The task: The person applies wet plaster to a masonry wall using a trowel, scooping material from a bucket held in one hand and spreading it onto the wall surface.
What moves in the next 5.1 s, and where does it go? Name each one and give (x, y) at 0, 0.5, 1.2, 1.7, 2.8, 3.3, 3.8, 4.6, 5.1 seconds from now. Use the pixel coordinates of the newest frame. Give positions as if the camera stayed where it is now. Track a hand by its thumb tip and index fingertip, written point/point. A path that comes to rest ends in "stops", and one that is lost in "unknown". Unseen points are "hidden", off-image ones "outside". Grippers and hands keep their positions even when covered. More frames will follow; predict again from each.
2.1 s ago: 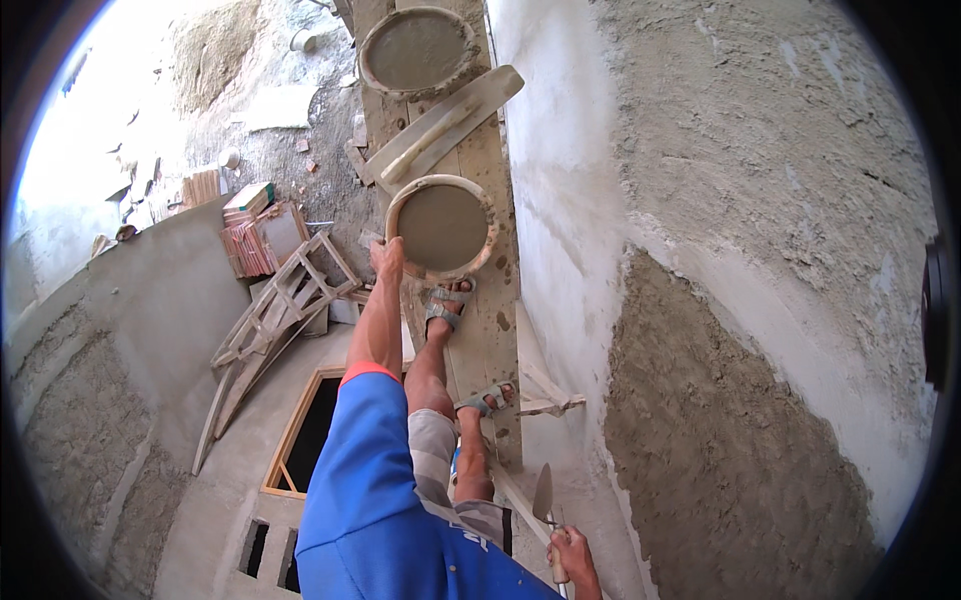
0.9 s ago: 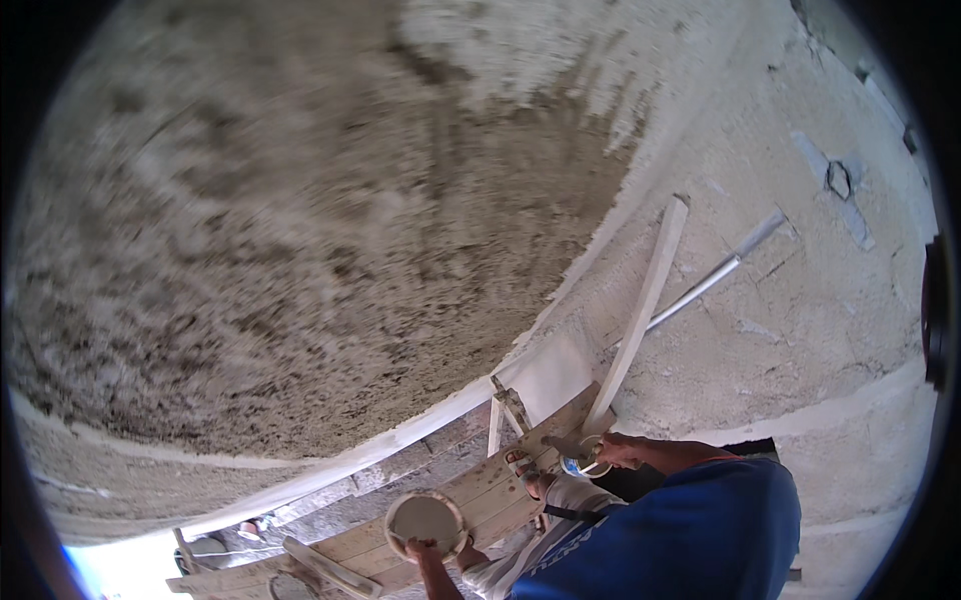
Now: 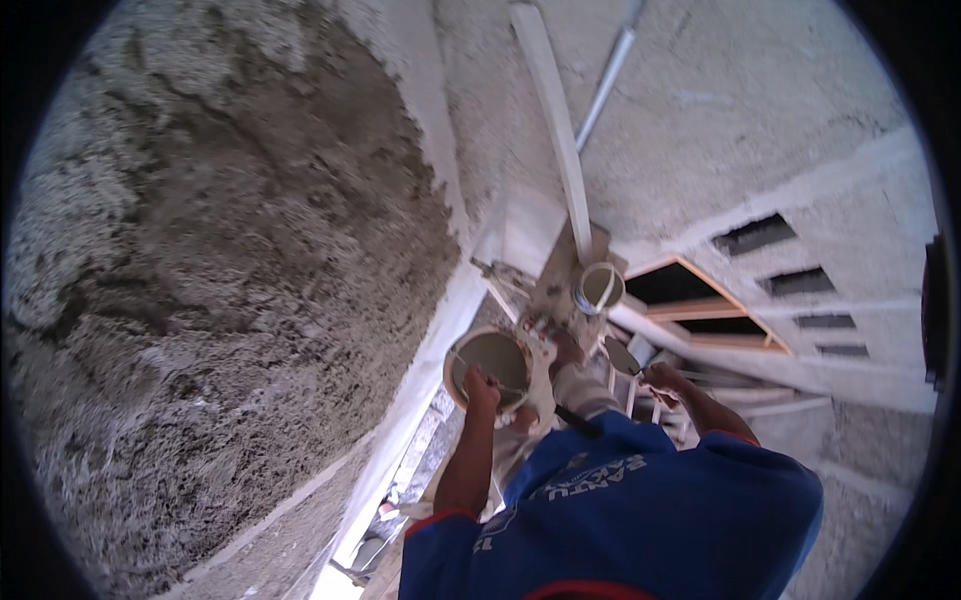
pointed trowel with wooden handle: (635, 369) (638, 457) (594, 383) (587, 369) (561, 354) (643, 304) (285, 230) (388, 173) (285, 269)
round tan bucket of mortar: (488, 371) (503, 366) (550, 329) stops
left hand: (474, 363)/(475, 373) (509, 361)/(507, 365) (554, 343)/(548, 344) (442, 407)/(434, 393) (414, 498)/(407, 492) (389, 483)/(382, 474) (386, 514)/(387, 510) (383, 535)/(380, 529) (385, 535)/(385, 530)
right hand: (642, 383)/(645, 386) (637, 464)/(637, 472) (593, 395)/(598, 396) (585, 377)/(590, 372) (556, 362)/(554, 361) (623, 323)/(617, 308) (260, 245)/(293, 192) (362, 214)/(378, 185) (287, 307)/(280, 283)

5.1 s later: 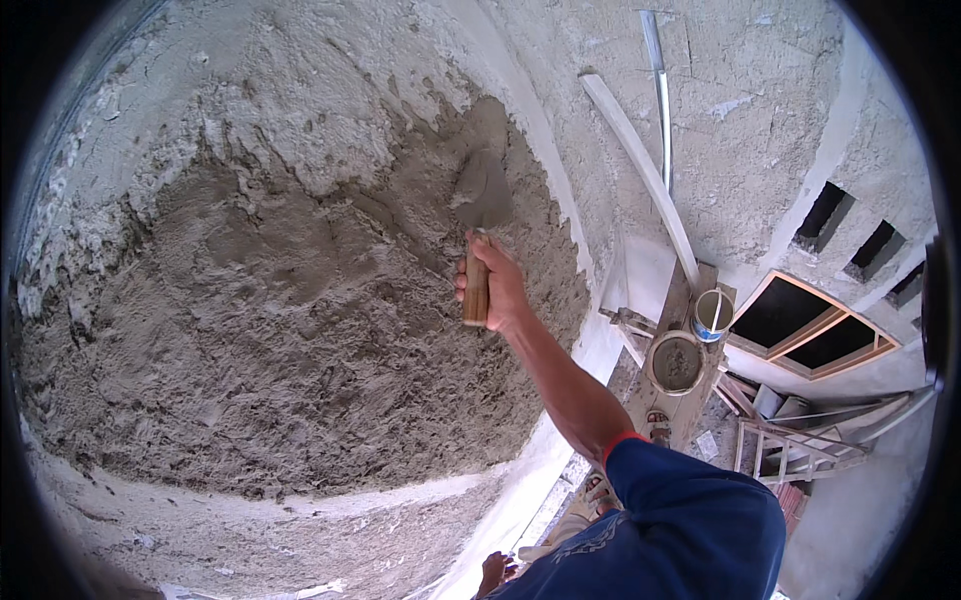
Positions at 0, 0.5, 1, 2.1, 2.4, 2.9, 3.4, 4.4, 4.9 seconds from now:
pointed trowel with wooden handle: (479, 225) (729, 171) (428, 262) (677, 377) (678, 385) (692, 316) (607, 126) (495, 193) (453, 251)
left hand: (504, 551)/(505, 548) (510, 537)/(510, 535) (515, 537)/(511, 533) (509, 593)/(505, 591) (503, 587)/(499, 585) (516, 534)/(512, 529) (514, 512)/(513, 509) (495, 537)/(494, 534) (493, 538)/(495, 535)
right hand: (480, 243)/(472, 239) (675, 174)/(687, 155) (438, 291)/(444, 267) (671, 382)/(671, 386) (675, 390)/(673, 396) (686, 332)/(683, 324) (536, 161)/(547, 148) (476, 220)/(495, 200) (471, 257)/(452, 250)

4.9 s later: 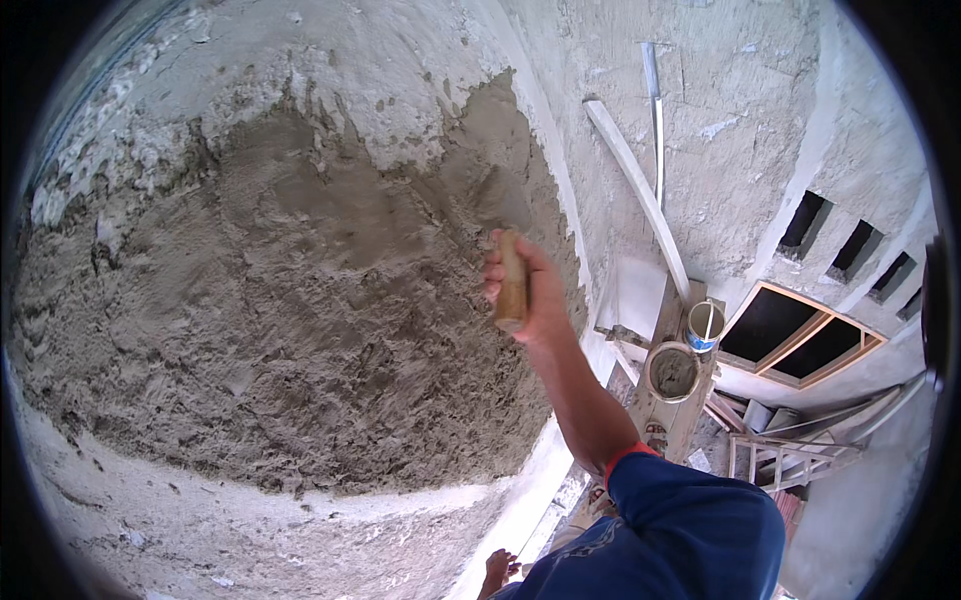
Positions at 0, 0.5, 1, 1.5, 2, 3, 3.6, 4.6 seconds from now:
pointed trowel with wooden handle: (503, 232) (687, 123) (533, 252) (701, 405) (671, 396) (693, 337) (552, 121) (495, 187)
left hand: (504, 550)/(504, 547) (504, 545)/(504, 542) (516, 547)/(515, 544) (519, 585)/(513, 583) outside (519, 558)/(514, 555) (511, 545)/(511, 542) (506, 563)/(505, 560)
right hand: (521, 237)/(500, 233) (625, 112)/(649, 112) (516, 294)/(518, 272) (693, 413)/(699, 413) (667, 400)/(668, 406) (684, 346)/(681, 346) (497, 144)/(519, 130) (478, 210)/(491, 196)

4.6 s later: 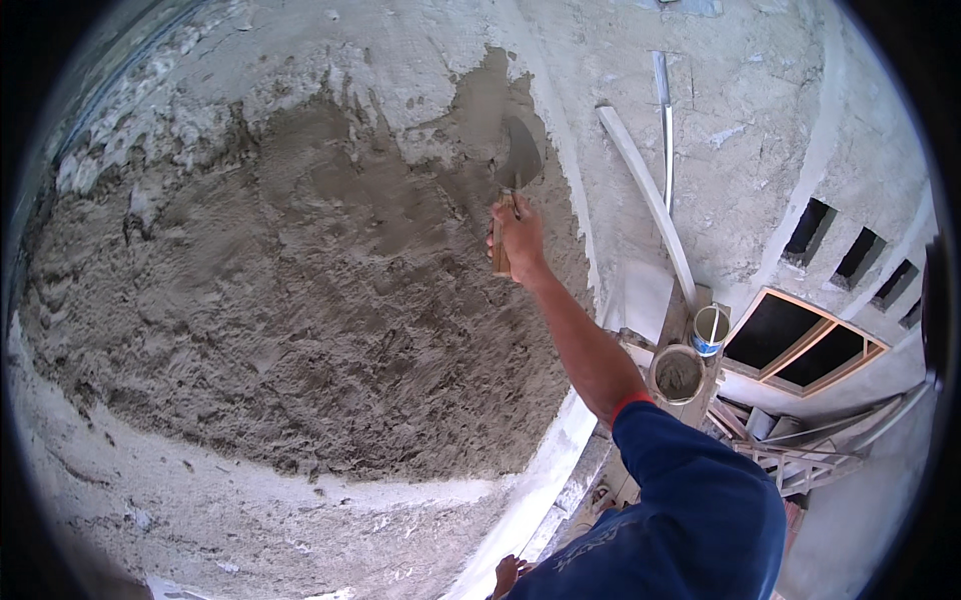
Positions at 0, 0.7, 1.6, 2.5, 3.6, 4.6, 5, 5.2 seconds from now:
pointed trowel with wooden handle: (512, 186) (724, 133) (651, 344) (676, 386) (703, 163) (517, 248) (475, 268) (462, 270)
left hand: (510, 559)/(509, 556) (512, 534)/(511, 531) (527, 547)/(524, 543) outside (514, 546)/(517, 544) (506, 564)/(508, 563) (512, 561)/(514, 558) (509, 554)/(511, 552)
right hand: (496, 207)/(508, 194) (683, 138)/(689, 126) (647, 362)/(649, 356) (672, 391)/(671, 397) (660, 175)/(690, 164) (505, 267)/(515, 255) (455, 283)/(458, 283) (477, 280)/(464, 277)

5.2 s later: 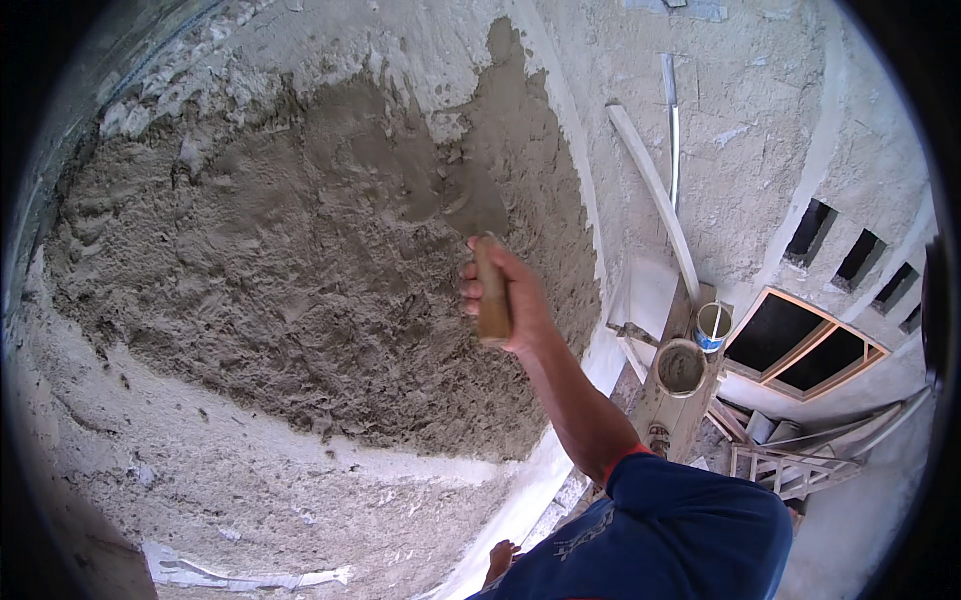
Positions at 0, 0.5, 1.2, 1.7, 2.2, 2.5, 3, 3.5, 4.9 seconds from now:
pointed trowel with wooden handle: (482, 237) (727, 128) (689, 367) (699, 390) (680, 384) (680, 385) (708, 266) (613, 158) (544, 187)
left hand: (510, 539)/(512, 537) (512, 525)/(514, 523) (516, 533)/(516, 530) (515, 572)/(510, 571) (503, 582)/(498, 581) (512, 569)/(508, 568) (521, 514)/(517, 511) (526, 521)/(523, 515) (525, 520)/(523, 518)
right hand: (496, 245)/(483, 245) (667, 103)/(688, 109) (683, 375)/(684, 375) (696, 394)/(700, 397) (670, 388)/(672, 391) (678, 389)/(678, 390) (698, 279)/(697, 275) (570, 175)/(587, 164) (539, 196)/(532, 198)

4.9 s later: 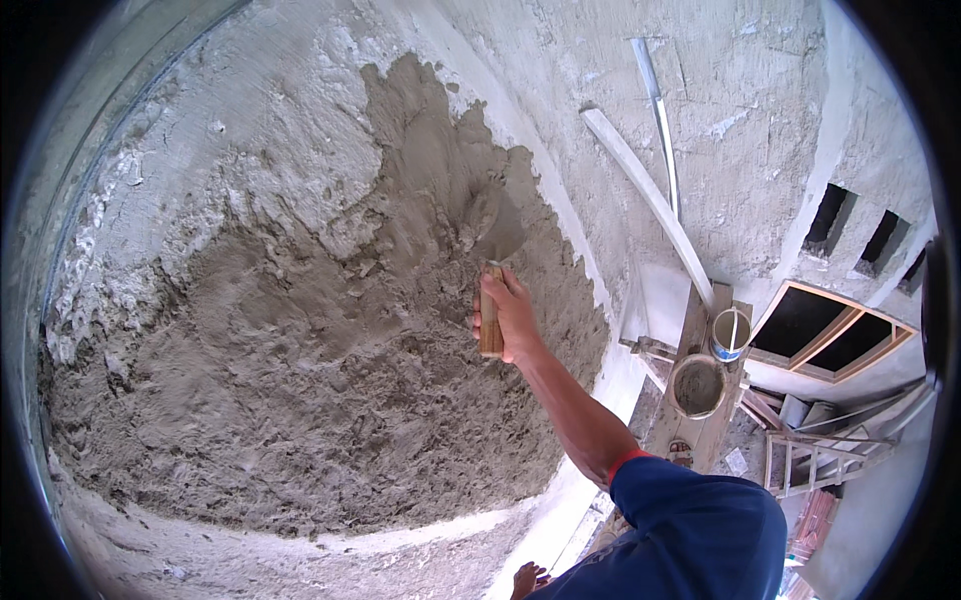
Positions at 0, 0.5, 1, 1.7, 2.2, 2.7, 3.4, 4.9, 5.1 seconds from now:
pointed trowel with wooden handle: (493, 261) (674, 167) (411, 203) (503, 200) (490, 261) (694, 188) (548, 214) (318, 206) (493, 296)
left hand: (535, 563)/(534, 559) (542, 547)/(542, 544) (548, 550)/(549, 547) (551, 557)/(549, 552) (543, 546)/(539, 541) (543, 554)/(541, 551) (558, 550)/(553, 547) (543, 536)/(545, 534) (550, 542)/(551, 539)
right hand: (485, 278)/(483, 272) (622, 187)/(637, 161) (412, 246)/(417, 206) (488, 231)/(502, 211) (509, 269)/(483, 268) (635, 199)/(655, 183) (543, 237)/(546, 226) (326, 259)/(338, 205) (491, 341)/(495, 305)

